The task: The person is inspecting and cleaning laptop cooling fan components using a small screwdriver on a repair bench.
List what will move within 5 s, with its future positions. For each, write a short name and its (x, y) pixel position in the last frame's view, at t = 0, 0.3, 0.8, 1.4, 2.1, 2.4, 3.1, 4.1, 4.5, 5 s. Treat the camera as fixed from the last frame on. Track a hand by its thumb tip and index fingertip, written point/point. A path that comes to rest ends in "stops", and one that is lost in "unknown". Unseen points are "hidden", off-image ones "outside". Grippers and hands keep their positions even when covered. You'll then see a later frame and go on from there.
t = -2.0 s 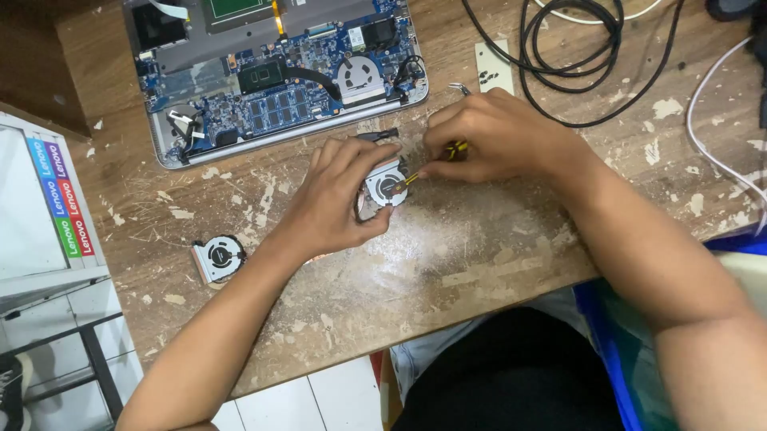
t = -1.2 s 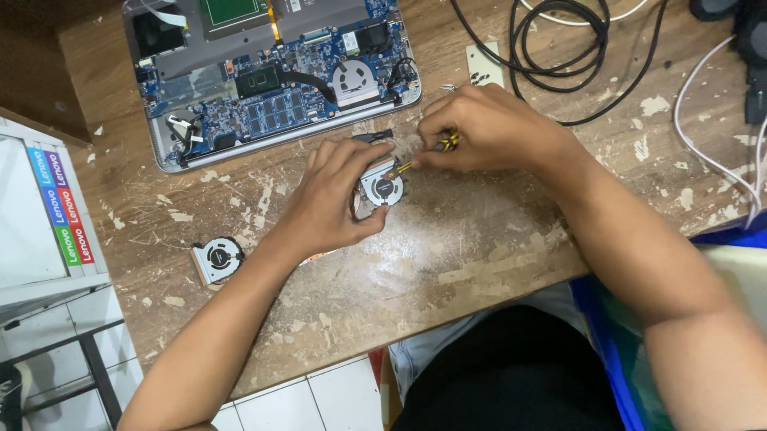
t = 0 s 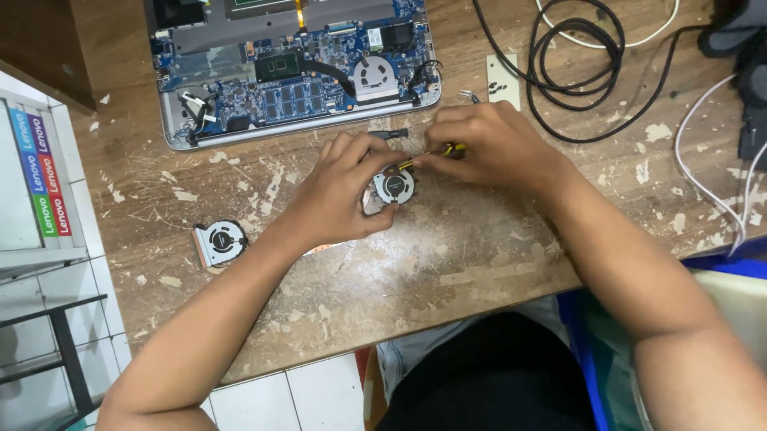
small yellow and black screwdriver: (427, 157) (435, 152) (423, 163) (425, 159) (430, 157) (417, 170) (447, 149) (453, 135) (449, 138) (456, 134)
left hand: (393, 208)/(403, 159) (394, 209)/(402, 161) (393, 210)/(400, 161) (392, 210)/(401, 159) (390, 207)/(403, 154) (389, 207)/(403, 151) (395, 210)/(396, 145) (389, 210)/(400, 141) stops
right hand: (426, 164)/(436, 159) (433, 162)/(445, 155) (420, 169)/(431, 168) (423, 166)/(436, 165) (428, 161)/(441, 156) (414, 172)/(425, 172) (445, 155)/(462, 146) (456, 146)/(469, 138) (453, 145)/(467, 137) (450, 144)/(470, 138)

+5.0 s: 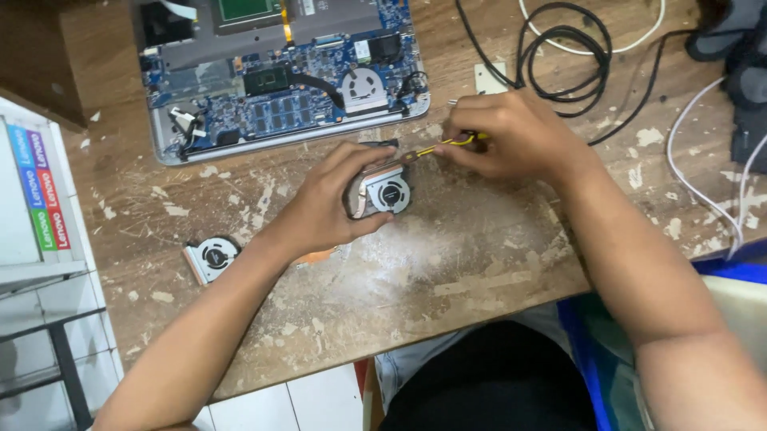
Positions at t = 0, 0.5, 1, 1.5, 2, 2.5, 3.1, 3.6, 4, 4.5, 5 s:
small yellow and black screwdriver: (446, 144) (437, 153) (416, 164) (405, 174) (424, 167) (418, 177) (432, 174) (439, 167) (429, 187) (406, 179) (407, 179)
right hand: (440, 153)/(460, 147) (429, 161)/(447, 157) (413, 172)/(428, 170) (406, 182)/(416, 179) (425, 175)/(444, 174) (414, 189)/(425, 186) (428, 183)/(436, 175) (434, 177)/(449, 168) (426, 195)/(439, 188) (409, 182)/(415, 180) (410, 179)/(418, 181)

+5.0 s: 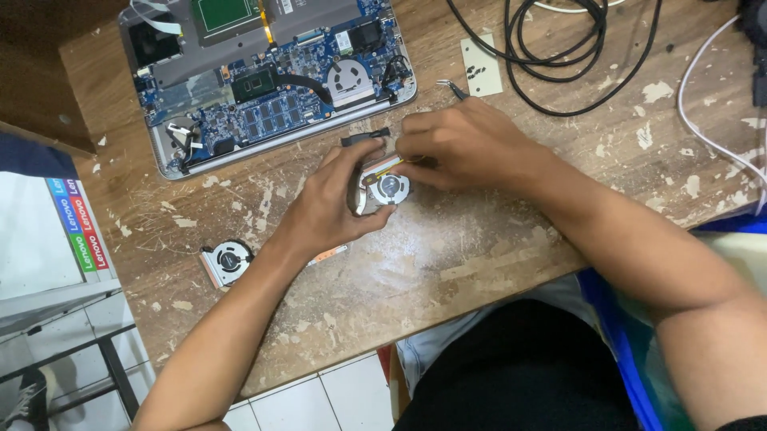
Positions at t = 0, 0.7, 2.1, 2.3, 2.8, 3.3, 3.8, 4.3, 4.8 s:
small yellow and black screwdriver: (400, 166) (428, 151) (427, 180) (432, 172) (411, 160) (403, 179) (408, 190) (401, 186) (407, 175)
left hand: (385, 206)/(380, 143) (393, 210)/(379, 144) (386, 208)/(383, 145) (384, 210)/(387, 148) (386, 210)/(388, 150) (384, 210)/(389, 149) (390, 212)/(396, 156) stops
right hand: (403, 167)/(412, 167) (427, 157)/(457, 153) (428, 187)/(438, 184) (428, 183)/(439, 177) (417, 165)/(421, 160) (403, 178)/(412, 182) (412, 190)/(426, 190) (404, 189)/(425, 184) (404, 176)/(419, 177)

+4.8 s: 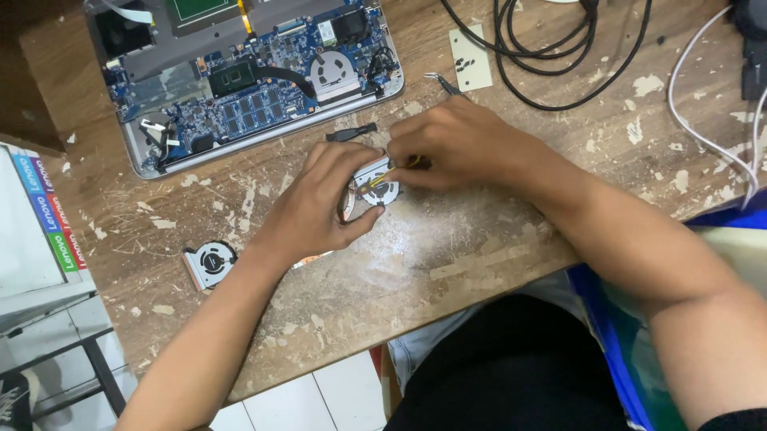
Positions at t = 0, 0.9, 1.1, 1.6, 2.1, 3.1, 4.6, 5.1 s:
small yellow and black screwdriver: (395, 172) (416, 147) (396, 162) (413, 144) (414, 142) (391, 160) (425, 155) (427, 142)
left hand: (377, 209)/(383, 154) (386, 210)/(376, 155) (386, 214)/(375, 154) (386, 211)/(375, 152) (387, 211)/(374, 150) (382, 212)/(374, 145) (379, 211)/(371, 136) (382, 213)/(373, 143)
right hand: (392, 173)/(407, 174) (414, 148)/(438, 152) (392, 167)/(410, 168) (410, 144)/(422, 146) (414, 139)/(434, 149) (386, 163)/(404, 160) (423, 163)/(450, 154) (426, 145)/(454, 141)

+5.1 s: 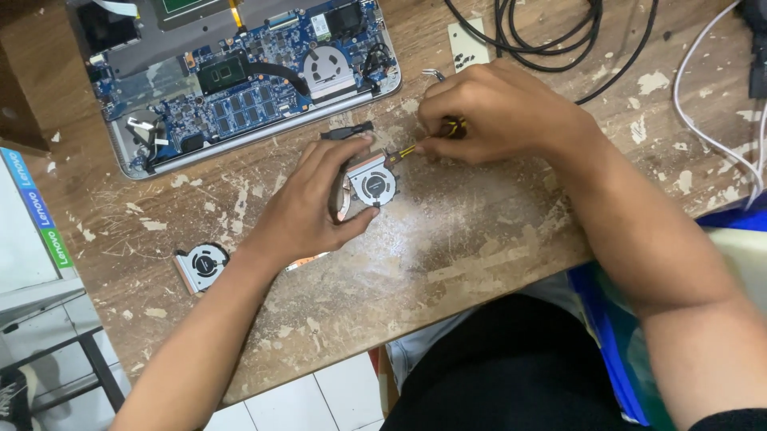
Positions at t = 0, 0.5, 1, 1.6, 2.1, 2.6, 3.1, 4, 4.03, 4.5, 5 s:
small yellow and black screwdriver: (425, 141) (423, 136) (398, 152) (407, 154) (403, 146) (384, 157) (412, 139) (419, 140) (417, 141) (386, 170) (424, 139)
right hand: (425, 144)/(454, 141) (423, 144)/(441, 136) (395, 160)/(408, 150) (409, 156)/(431, 157) (401, 148)/(416, 146) (376, 160)/(397, 156) (413, 135)/(426, 143) (416, 142)/(440, 137) (414, 143)/(439, 139) (382, 175)/(396, 175) (417, 150)/(439, 141)

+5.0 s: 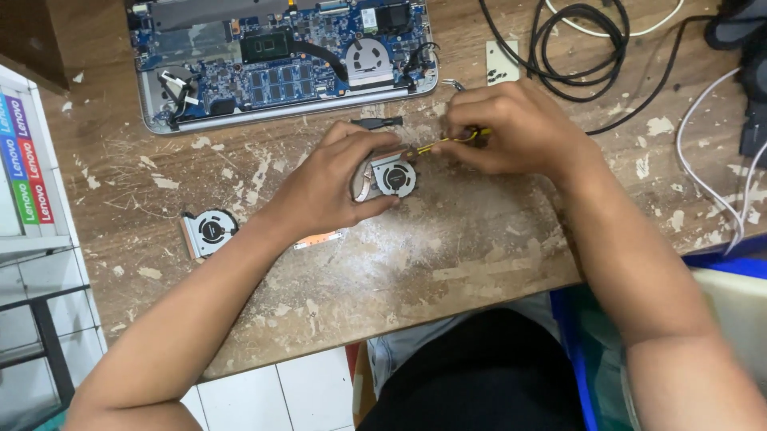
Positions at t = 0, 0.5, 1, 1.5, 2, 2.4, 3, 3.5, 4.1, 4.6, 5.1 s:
small yellow and black screwdriver: (448, 141) (441, 163) (428, 177) (411, 156) (423, 177) (434, 175) (433, 177) (417, 176) (436, 148) (443, 165) (418, 157)
left hand: (390, 203)/(398, 144) (391, 200)/(400, 146) (384, 200)/(403, 148) (382, 200)/(403, 147) (375, 200)/(404, 150) (367, 198)/(405, 153) (379, 194)/(401, 151) stops
right hand: (440, 151)/(463, 145) (446, 167)/(459, 169) (421, 184)/(443, 185) (406, 166)/(420, 165) (419, 183)/(435, 183) (431, 182)/(451, 184) (431, 184)/(446, 180) (410, 181)/(423, 173) (434, 154)/(466, 151) (439, 175)/(465, 170) (410, 166)/(426, 159)

